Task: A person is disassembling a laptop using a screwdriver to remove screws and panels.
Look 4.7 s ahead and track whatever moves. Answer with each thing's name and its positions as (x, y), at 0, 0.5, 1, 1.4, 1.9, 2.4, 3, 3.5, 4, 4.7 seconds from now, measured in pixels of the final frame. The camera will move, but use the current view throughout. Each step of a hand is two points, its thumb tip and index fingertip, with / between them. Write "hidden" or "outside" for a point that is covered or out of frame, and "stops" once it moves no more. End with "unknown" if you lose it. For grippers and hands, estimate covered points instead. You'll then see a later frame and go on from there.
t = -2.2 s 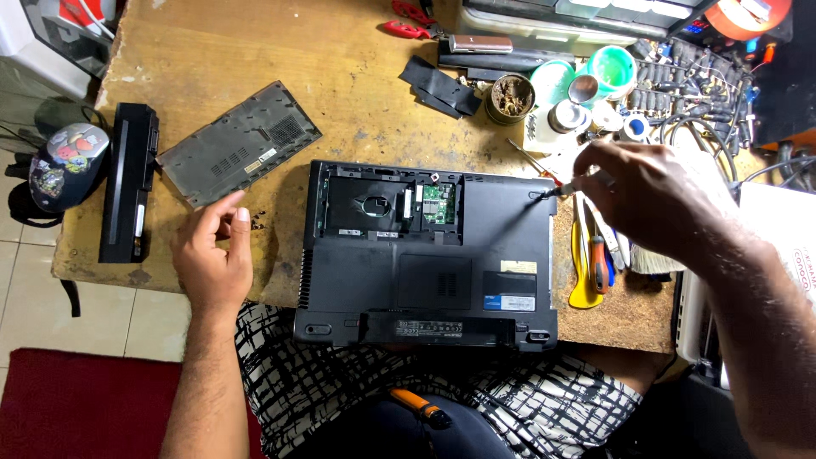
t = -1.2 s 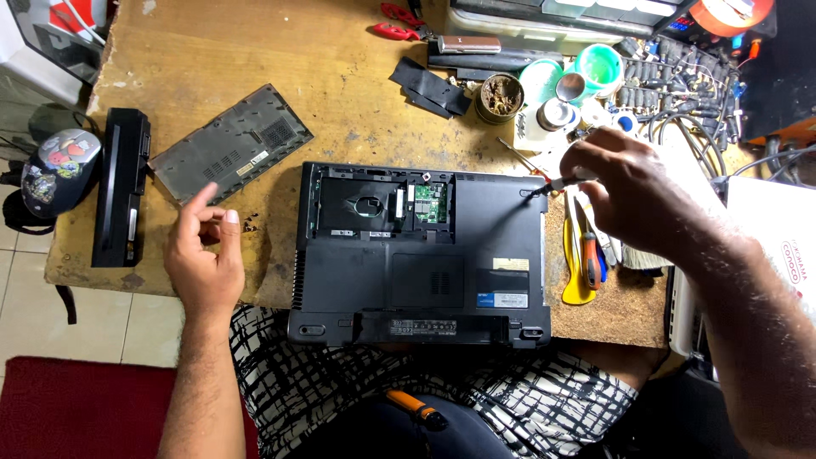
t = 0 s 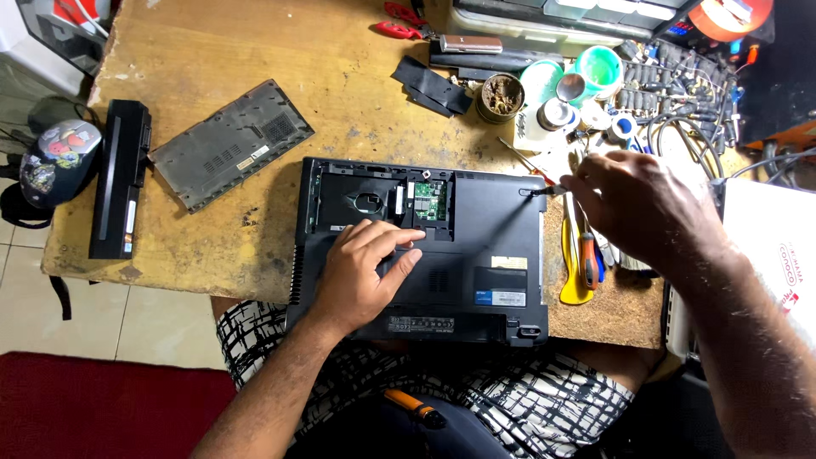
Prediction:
black and silver precision screwdriver: (566, 186) (568, 182) (567, 185) (574, 181) (573, 182) (584, 181) (548, 173) (549, 181) (558, 178) (578, 196)
left hand: (417, 254)/(421, 238) (420, 251)/(422, 238) (421, 250)/(425, 235) (422, 247)/(425, 234) (422, 244)/(425, 232) (481, 214)/(488, 205) (521, 192)/(533, 182) (521, 192)/(532, 183) (520, 191)/(532, 182) (525, 196)/(543, 180)
right hand: (573, 183)/(579, 180) (569, 183)/(565, 182) (571, 185)/(564, 181) (588, 182)/(576, 180) (567, 194)/(577, 184) (573, 177)/(589, 178) (568, 195)/(536, 181) (582, 185)/(554, 182) (578, 179)/(551, 180) (594, 199)/(594, 189)

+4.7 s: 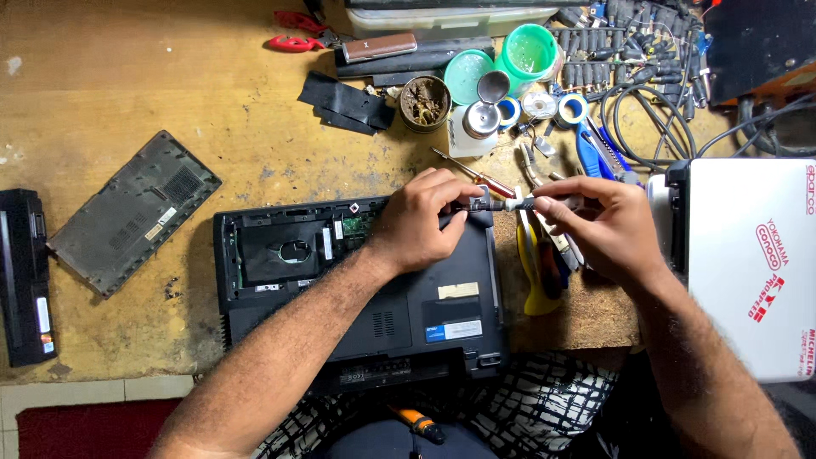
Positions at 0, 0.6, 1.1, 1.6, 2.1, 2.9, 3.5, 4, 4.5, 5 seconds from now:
black and silver precision screwdriver: (523, 204) (529, 198) (474, 254) (361, 304) (306, 327) (321, 288) (275, 303) (262, 306) (267, 307) (271, 314)
left hand: (465, 213)/(480, 194) (470, 208)/(478, 191) (436, 215)/(430, 212) (303, 292)/(301, 285) (218, 314)/(236, 307) (143, 289)/(124, 286) (174, 338)/(187, 291) (169, 336)/(201, 317) (183, 332)/(201, 319) (159, 360)/(180, 344)
right hand: (540, 206)/(539, 194) (553, 190)/(548, 202) (489, 262)/(471, 260) (368, 323)/(370, 328) (313, 345)/(318, 342) (338, 312)/(332, 300) (287, 312)/(279, 301) (274, 314)/(268, 301) (278, 314)/(271, 300) (282, 321)/(277, 306)

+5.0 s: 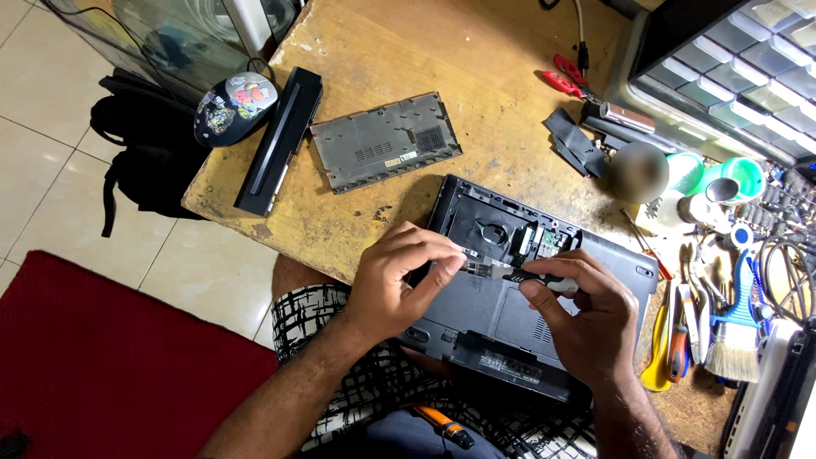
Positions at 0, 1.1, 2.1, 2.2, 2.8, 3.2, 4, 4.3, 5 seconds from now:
black and silver precision screwdriver: (513, 273) (512, 281) (460, 209) (461, 214) (461, 205) (464, 208) (467, 213) (472, 213) (490, 237)
left hand: (458, 263)/(461, 259) (455, 271)/(459, 268) (429, 238)/(440, 197) (431, 239)/(441, 198) (435, 238)/(437, 202) (433, 237)/(436, 202) (432, 237)/(437, 204) (433, 237)/(440, 206) (382, 232)/(384, 241)
right hand: (522, 283)/(524, 269) (518, 289)/(522, 277) (495, 216)/(489, 215) (475, 216)/(490, 225) (451, 193)/(484, 201) (507, 212)/(452, 207) (471, 215)/(483, 209) (491, 209)/(470, 208) (481, 236)/(484, 230)

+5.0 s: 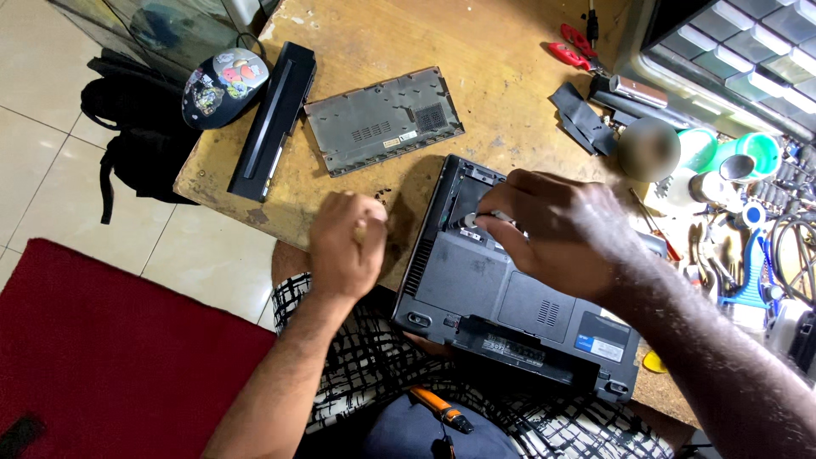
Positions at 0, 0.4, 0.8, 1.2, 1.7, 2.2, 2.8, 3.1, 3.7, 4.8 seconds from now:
black and silver precision screwdriver: (490, 219) (456, 224) (453, 225) (450, 225) (450, 224) (567, 203) (632, 257) (667, 269) (680, 271) (615, 238)
left hand: (378, 216)/(381, 225) (360, 202)/(355, 185) (367, 192)/(372, 183) (356, 190)/(359, 174) (369, 199)/(372, 185) (421, 232)/(429, 218) (425, 248)/(424, 254) (427, 245)/(431, 252) (424, 247)/(424, 256) (413, 250)/(417, 257)
right hand: (481, 219)/(483, 213) (463, 218)/(483, 221) (469, 234)/(449, 227) (485, 223)/(477, 234) (450, 216)/(474, 223) (574, 210)/(573, 196) (644, 266)/(662, 260) (677, 272)/(724, 263) (679, 279)/(725, 277) (648, 244)/(643, 261)

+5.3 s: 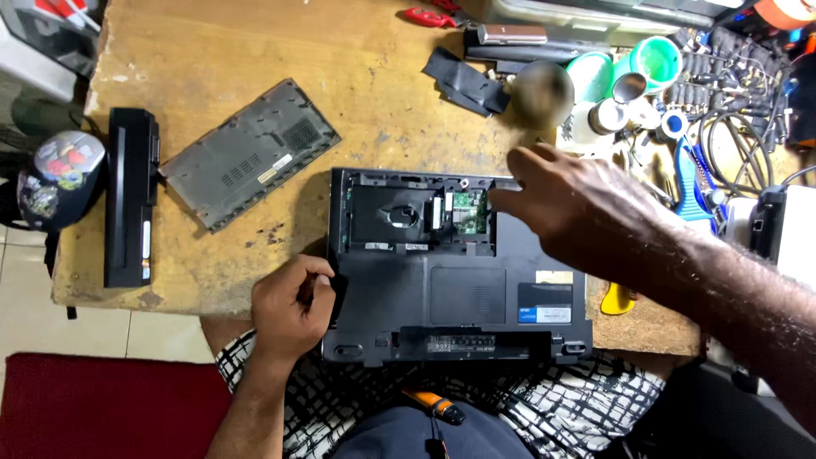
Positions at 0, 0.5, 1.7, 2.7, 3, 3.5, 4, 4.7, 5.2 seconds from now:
black and silver precision screwdriver: (497, 198) (487, 202) (511, 208) (540, 207) (526, 199) (522, 206) (525, 201) (507, 198) (513, 189)
left hand: (320, 276)/(331, 280) (322, 276)/(331, 276) (426, 273)/(434, 262) (449, 258)/(453, 241) (459, 278)/(466, 262) unknown
right hand: (521, 188)/(500, 196) (555, 197)/(486, 204) (523, 225)/(519, 202) (549, 204)/(544, 209) (542, 198)/(527, 200) (524, 205)/(551, 208) (532, 200)/(548, 206) (520, 221)/(526, 195) (533, 199)/(506, 190)

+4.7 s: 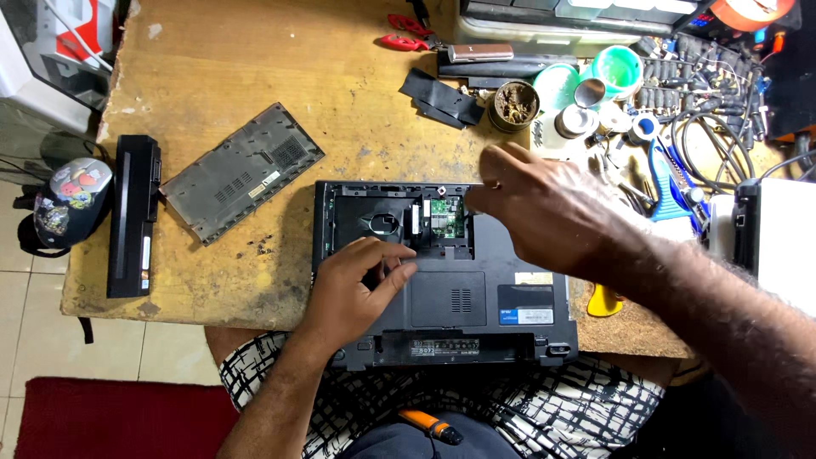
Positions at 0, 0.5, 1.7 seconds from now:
right hand: (492, 223)/(498, 198) (503, 201)/(478, 194) (498, 201)/(491, 199)

